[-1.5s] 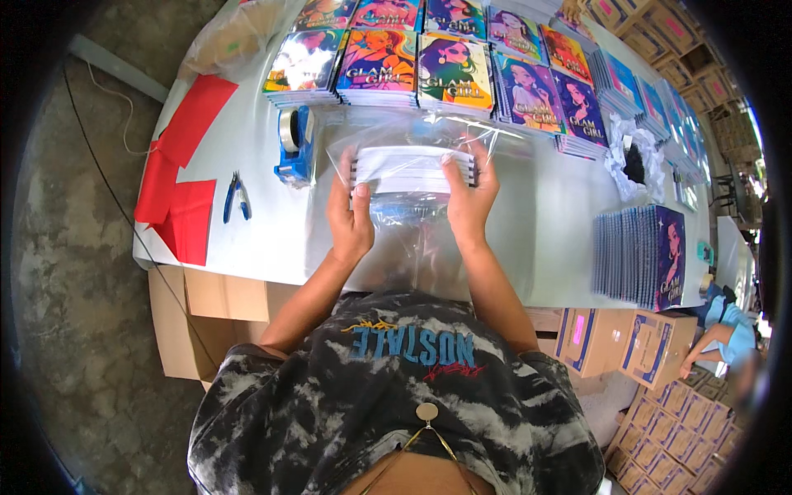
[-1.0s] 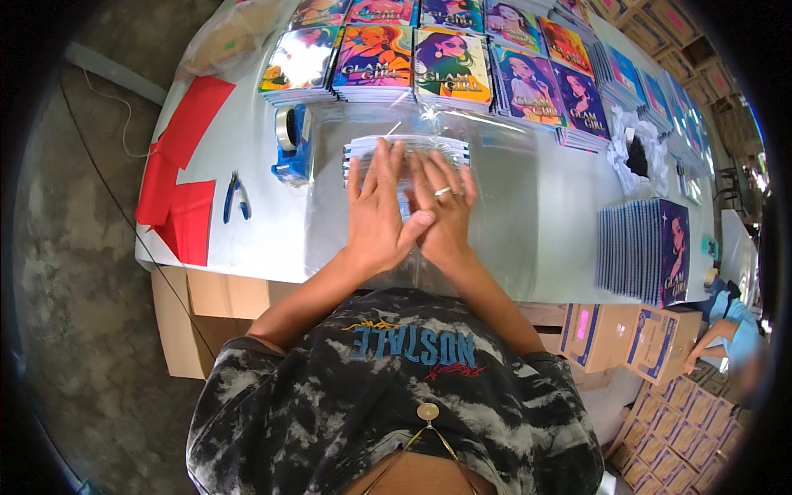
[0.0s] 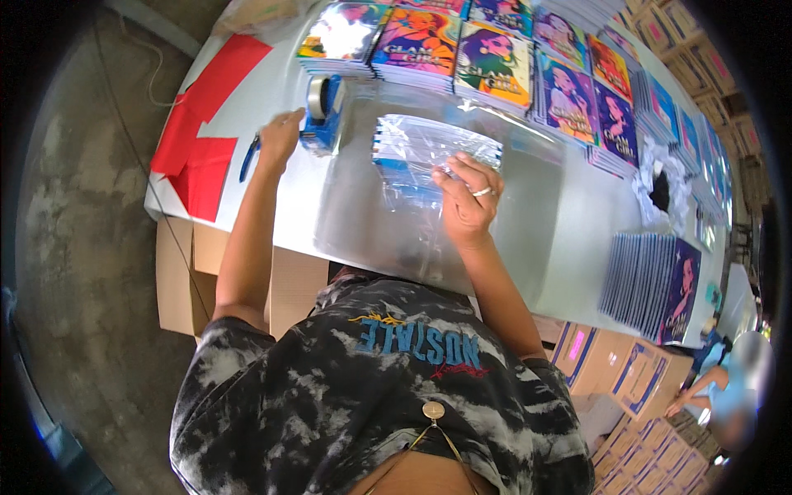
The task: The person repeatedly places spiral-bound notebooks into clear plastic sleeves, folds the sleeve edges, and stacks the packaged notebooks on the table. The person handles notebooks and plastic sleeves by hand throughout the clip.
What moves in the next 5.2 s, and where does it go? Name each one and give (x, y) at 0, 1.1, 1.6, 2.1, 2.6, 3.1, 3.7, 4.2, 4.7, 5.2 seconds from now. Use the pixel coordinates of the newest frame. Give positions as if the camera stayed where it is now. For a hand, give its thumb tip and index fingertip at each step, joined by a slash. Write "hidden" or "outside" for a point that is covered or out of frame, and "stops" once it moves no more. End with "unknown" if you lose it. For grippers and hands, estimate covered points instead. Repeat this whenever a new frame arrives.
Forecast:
plastic-wrapped notebook bundle: (436, 158) (433, 156) (434, 157) (423, 160) (414, 144) (424, 155) (429, 143) (429, 145) stops
left hand: (298, 113)/(290, 111) (282, 151)/(291, 169) (325, 121)/(340, 138) (423, 195)/(415, 218) (373, 153)/(379, 124) (270, 35)/(299, 21) (415, 149)/(416, 129) (421, 69)/(429, 54) (425, 153)/(439, 145) (309, 119)/(314, 130)
right hand: (437, 174)/(436, 176) (437, 172)/(437, 181) (440, 173)/(439, 182) (428, 184)/(422, 137) (470, 184)/(500, 135) (582, 119)/(578, 107) (469, 145)/(506, 120) (427, 166)/(429, 136) (449, 152)/(460, 136) (441, 161)/(438, 166)

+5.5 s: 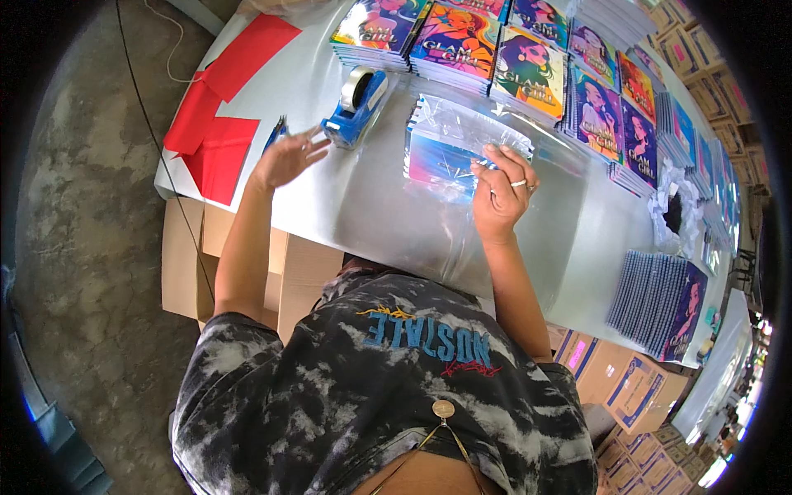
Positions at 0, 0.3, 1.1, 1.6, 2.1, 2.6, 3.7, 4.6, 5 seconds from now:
plastic-wrapped notebook bundle: (465, 148) (468, 149) (517, 221) (695, 296) (700, 317) stops
dark purple spiral notebook: (639, 145) (639, 145) (639, 145) (639, 145) (639, 145) (647, 206) (520, 193) stops
yellow and green spiral notebook: (530, 73) (530, 73) (530, 73) (530, 73) (530, 73) (530, 73) (531, 70) (498, 186) (498, 186)
orange spiral notebook: (455, 41) (455, 41) (455, 41) (455, 41) (455, 41) (455, 41) (455, 41) (456, 163) (457, 163)
left hand: (301, 139)/(308, 147) (354, 99)/(359, 119) (479, 169)/(482, 178) (701, 276)/(682, 259) (688, 214)/(684, 209) (636, 176)/(633, 155) (457, 94)/(461, 56) (433, 179)/(443, 153) (386, 60)/(385, 43)
right hand: (478, 164)/(475, 172) (476, 167)/(475, 177) (526, 269)/(525, 253) (675, 348)/(694, 341) (658, 372)/(670, 376) (655, 231)/(638, 203) (502, 57)/(526, 55) (535, 183)/(543, 148) (522, 189)/(517, 160)

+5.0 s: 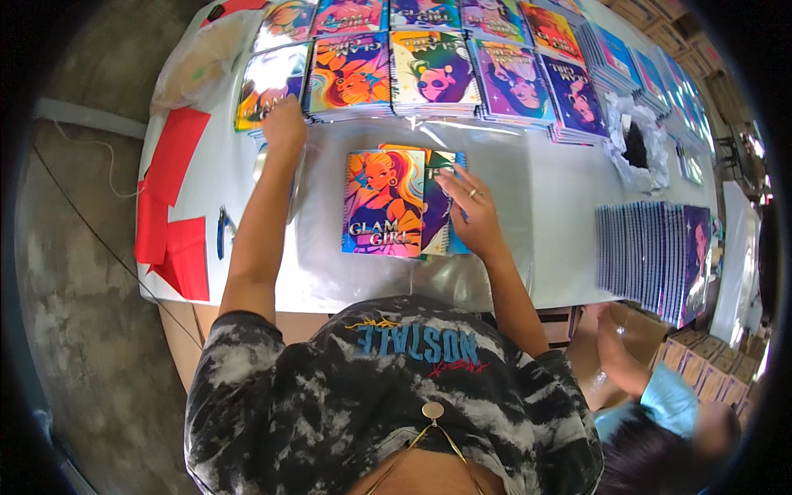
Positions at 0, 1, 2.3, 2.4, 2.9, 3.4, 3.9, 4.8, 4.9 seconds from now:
rainbow spiral notebook: (272, 87) (403, 209) (398, 215) (398, 215) (398, 215) hidden hidden hidden hidden
pink and blue spiral notebook: (350, 15) (350, 15) outside (366, 10) (362, 66) (314, 164) (393, 219) hidden hidden
blue spiral notebook: (424, 12) (424, 12) outside outside (519, 13) (415, 182) hidden hidden hidden
pastel green and purple spiral notebook: (494, 19) (494, 19) (494, 19) (494, 19) (494, 19) (494, 19) (491, 16) (408, 232) (408, 228)
red-orange spiral notebook with blue-pink back: (553, 33) (553, 33) (553, 33) (553, 33) (553, 33) (553, 33) (553, 33) (549, 24) (512, 10)
left hand: (291, 117)/(284, 100) (354, 187)/(374, 171) outside/(301, 6) (350, 17)/(320, 19) (329, 86)/(320, 84) (280, 195)/(279, 186) (347, 235)/(333, 247) (406, 227)/(383, 189) (398, 217)/(363, 176)
right hand: (459, 201)/(442, 177) (508, 179)/(501, 159) outside outside (573, 77)/(577, 59) (452, 193)/(430, 188) (467, 23)/(478, 20) (555, 44)/(552, 36) (540, 39)/(530, 26)

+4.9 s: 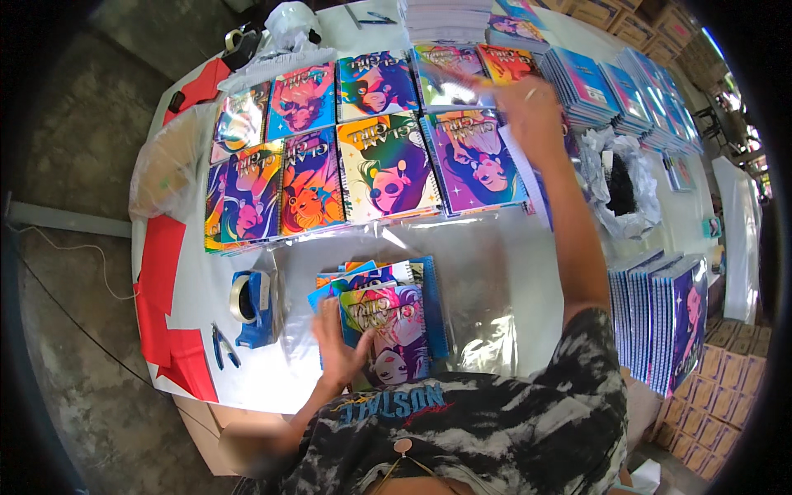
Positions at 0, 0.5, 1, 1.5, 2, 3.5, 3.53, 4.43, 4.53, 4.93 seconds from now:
blue tape dispenser: (254, 308) (254, 308) (254, 308) (254, 308) (254, 308) (254, 308) (254, 308) (231, 305) (228, 318) (229, 321)
pastel green and purple spiral notebook: (385, 334) (410, 322) hidden hidden hidden hidden hidden hidden hidden hidden
red-orange spiral notebook with blue-pink back: (464, 80) (358, 321) hidden hidden hidden hidden hidden hidden hidden hidden
stack of spiral notebooks with blue-pink cover: hidden hidden (374, 367) (390, 394) (409, 349) (378, 312) stops
clear plastic sheet: hidden hidden hidden hidden (396, 302) (394, 321) (395, 321) (390, 308) (391, 305) (395, 315)
left hand: (372, 331)/(331, 300) (341, 314)/(304, 301) (345, 390)/(301, 319) (366, 414)/(323, 342) (385, 369)/(382, 346) (308, 315)/(287, 306) (308, 314)/(286, 305) (245, 304)/(218, 321) (251, 309)/(223, 326) (298, 302)/(279, 295)
right hand: (501, 112)/(487, 97) (424, 290)/(432, 282) (413, 395)/(424, 342) (422, 421)/(462, 347) (416, 362)/(425, 336) (490, 307)/(500, 294) (488, 307)/(497, 292) (498, 297)/(519, 282) (501, 297)/(515, 286) (501, 295)/(502, 295)

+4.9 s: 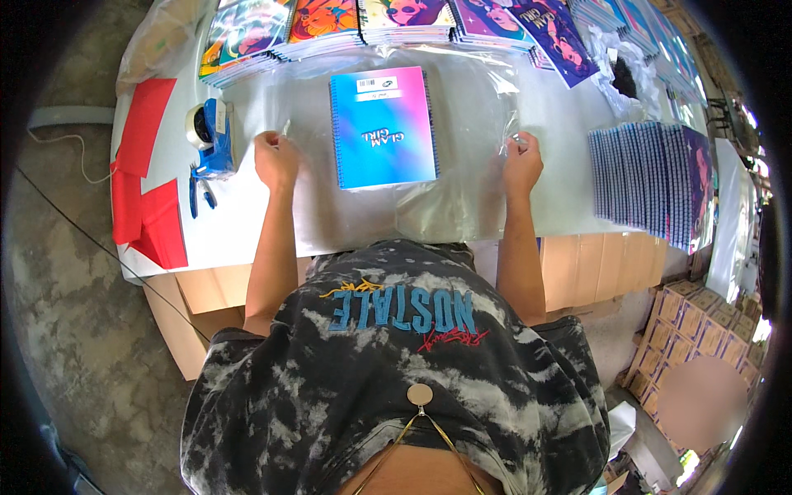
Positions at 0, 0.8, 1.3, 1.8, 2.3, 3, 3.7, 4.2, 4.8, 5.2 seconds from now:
left hand: (288, 136)/(267, 134) (290, 139)/(279, 128) (283, 136)/(265, 135) (278, 143)/(269, 147) (272, 144)/(268, 145) (311, 138)/(310, 144) (395, 145)/(392, 127) (367, 31)/(335, 2) (379, 134)/(365, 92) (420, 242)/(424, 223)
right hand: (510, 138)/(510, 141) (506, 147)/(510, 140) (505, 143)/(510, 142) (508, 163)/(503, 165) (517, 160)/(510, 162) (492, 116)/(483, 123) (391, 133)/(392, 138) (374, 136)/(381, 138) (378, 140)/(382, 144) (385, 149)/(387, 151)

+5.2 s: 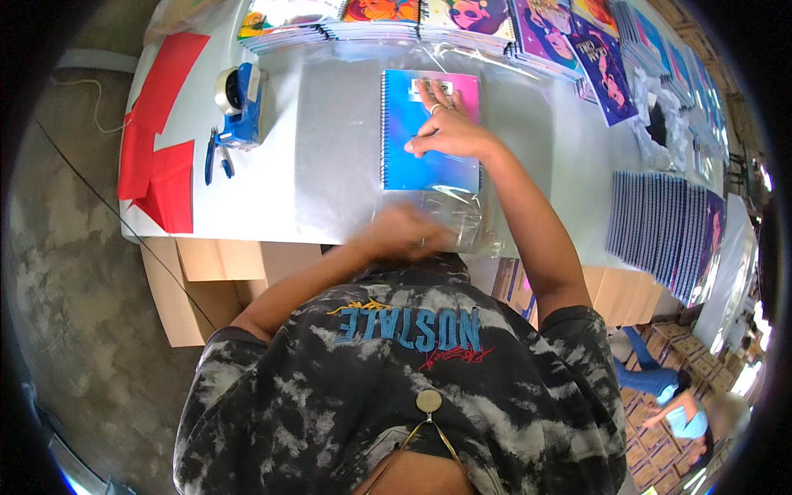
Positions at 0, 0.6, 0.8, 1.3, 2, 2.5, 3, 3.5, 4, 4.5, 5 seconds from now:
stack of spiral notebooks with blue-pink cover: (431, 131) (430, 130) (427, 131) (422, 132) (431, 105) stops
clear plastic sheet: (431, 146) (429, 145) (426, 146) (423, 145) (429, 123) (430, 113) (430, 114) (427, 122) (422, 118) stops
left hand: (435, 247)/(443, 229) (213, 136)/(231, 133) (201, 158)/(205, 157) (382, 121)/(347, 106) (374, 99)/(360, 67) (453, 137)/(421, 70) (441, 65)/(443, 45) (399, 141)/(423, 125) (229, 115)/(226, 135) (216, 159)/(222, 160) (421, 125)/(418, 160)
right hand: (417, 149)/(418, 151) (429, 149)/(417, 99) (425, 149)/(428, 69) (413, 149)/(430, 62) (474, 96)/(503, 74) (432, 123)/(462, 87) (433, 126)/(419, 98) (437, 123)/(437, 122) (443, 121)/(442, 127) (440, 122)/(438, 128) (439, 122)/(432, 107)

